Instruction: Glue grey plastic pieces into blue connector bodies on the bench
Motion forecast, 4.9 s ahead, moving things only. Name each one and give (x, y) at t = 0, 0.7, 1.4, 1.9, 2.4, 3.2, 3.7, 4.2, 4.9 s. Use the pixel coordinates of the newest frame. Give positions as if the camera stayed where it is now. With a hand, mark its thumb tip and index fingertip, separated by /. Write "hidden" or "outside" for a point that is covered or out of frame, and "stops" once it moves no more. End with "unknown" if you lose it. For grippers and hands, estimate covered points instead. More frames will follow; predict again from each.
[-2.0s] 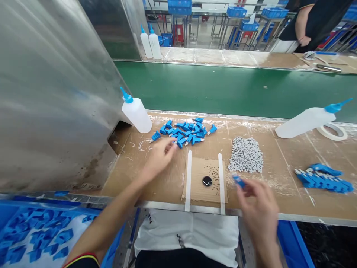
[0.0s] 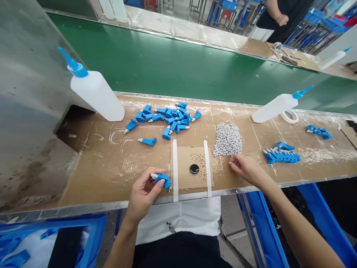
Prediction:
blue connector body: (163, 179) (163, 180) (164, 180) (165, 180) (165, 180) (168, 183) (166, 185) (167, 186) (172, 192)
small grey plastic piece: hidden (210, 168) (197, 170) (197, 171) (200, 168) (199, 172) (165, 184) (165, 184) hidden
left hand: (164, 178)/(164, 173) (162, 178)/(165, 172) (161, 180)/(165, 174) (162, 181)/(165, 175) (162, 181)/(166, 175) (165, 185)/(165, 178) (164, 189)/(165, 183) (166, 188)/(169, 184) (170, 201)/(172, 183)
right hand: (228, 163)/(230, 166) (211, 167)/(212, 172) (197, 170)/(201, 175) (198, 170)/(200, 175) (201, 168)/(204, 173) (199, 172)/(199, 177) (168, 182)/(165, 189) (169, 182)/(166, 190) (174, 200)/(169, 196)

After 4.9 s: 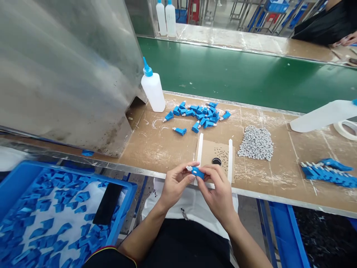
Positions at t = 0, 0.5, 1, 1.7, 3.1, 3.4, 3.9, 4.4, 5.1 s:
blue connector body: (197, 173) (193, 184) (309, 174) stops
blue connector body: (180, 131) (180, 131) (180, 131) (189, 154) (187, 153) (186, 152) (187, 154) stops
small grey plastic piece: hidden hidden hidden hidden (234, 164) (234, 164) (221, 163) stops
left hand: (197, 175)/(198, 165) (198, 192)/(200, 179) (188, 129)/(185, 135) (190, 152)/(191, 156) (187, 152)/(189, 155) (185, 151)/(187, 153) (187, 153)/(185, 142) stops
right hand: (199, 176)/(196, 171) (200, 195)/(195, 193) (308, 171)/(309, 170) (245, 157)/(241, 162) (235, 164)/(235, 169) (235, 163)/(236, 169) (223, 163)/(223, 168) (220, 163)/(221, 168) (222, 161)/(223, 166)

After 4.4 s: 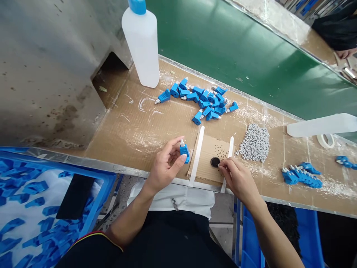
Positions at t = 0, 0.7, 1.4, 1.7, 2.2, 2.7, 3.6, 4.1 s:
blue connector body: (184, 152) (184, 152) (185, 153) (185, 155) (192, 164) (190, 163) (201, 162) (290, 182)
small grey plastic piece: (219, 165) (222, 164) (228, 162) (228, 162) (201, 166) (194, 163) hidden hidden
left hand: (185, 155)/(185, 138) (185, 156)/(186, 140) (186, 156)/(187, 142) (187, 157)/(188, 145) (193, 165)/(194, 161) (193, 164)/(194, 161) (206, 167)/(206, 157) (206, 124)/(206, 121)
right hand: (221, 165)/(220, 171) (224, 165)/(223, 169) (229, 162)/(229, 168) (231, 160)/(231, 166) (204, 166)/(203, 170) (197, 161)/(195, 167) (203, 169)/(201, 167) (289, 179)/(283, 179)

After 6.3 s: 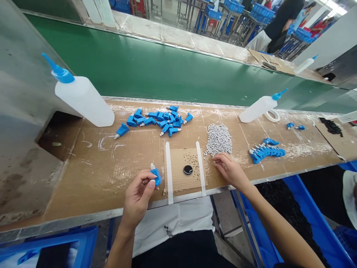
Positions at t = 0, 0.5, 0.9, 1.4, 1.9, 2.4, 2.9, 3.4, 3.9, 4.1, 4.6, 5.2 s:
blue connector body: (156, 176) (155, 176) (155, 176) (154, 177) (153, 177) (153, 177) (153, 178) (154, 177) (154, 184) (154, 185) (158, 186) (168, 183)
small grey plastic piece: hidden hidden hidden (193, 172) (191, 171) (191, 170) (190, 160) (193, 157) (157, 184) (157, 184) hidden hidden
left hand: (155, 180)/(156, 180) (154, 181)/(152, 178) (153, 181)/(151, 178) (151, 182)/(147, 173) (151, 183)/(147, 173) (150, 183)/(147, 174) (150, 182)/(147, 173) (152, 182)/(149, 169) (157, 187)/(156, 181) (157, 187)/(156, 182) (160, 187)/(162, 186) (170, 189)/(169, 175)
right hand: (216, 162)/(212, 163) (214, 167)/(216, 170) (206, 171)/(205, 176) (195, 171)/(196, 176) (193, 170)/(195, 175) (193, 168)/(195, 173) (192, 158)/(195, 163) (192, 156)/(196, 161) (159, 183)/(158, 189) (159, 182)/(158, 187) (161, 183)/(159, 190) (170, 186)/(167, 185)

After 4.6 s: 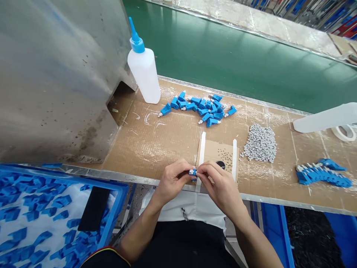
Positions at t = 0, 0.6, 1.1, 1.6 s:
blue connector body: (192, 173) (206, 174) (261, 178) (310, 174)
left hand: (197, 175)/(197, 173) (211, 180)/(207, 165) (242, 163)/(240, 148) (205, 121)/(203, 124)
right hand: (199, 171)/(196, 177) (209, 178)/(207, 175) (265, 181)/(263, 178) (309, 172)/(309, 170)

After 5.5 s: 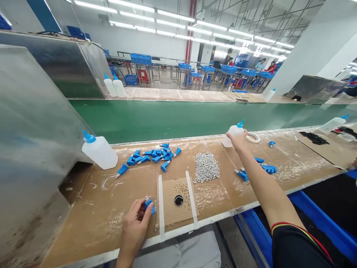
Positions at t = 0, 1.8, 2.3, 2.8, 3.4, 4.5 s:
blue connector body: (150, 206) (154, 199) (154, 199) (154, 199) (151, 204) (156, 207)

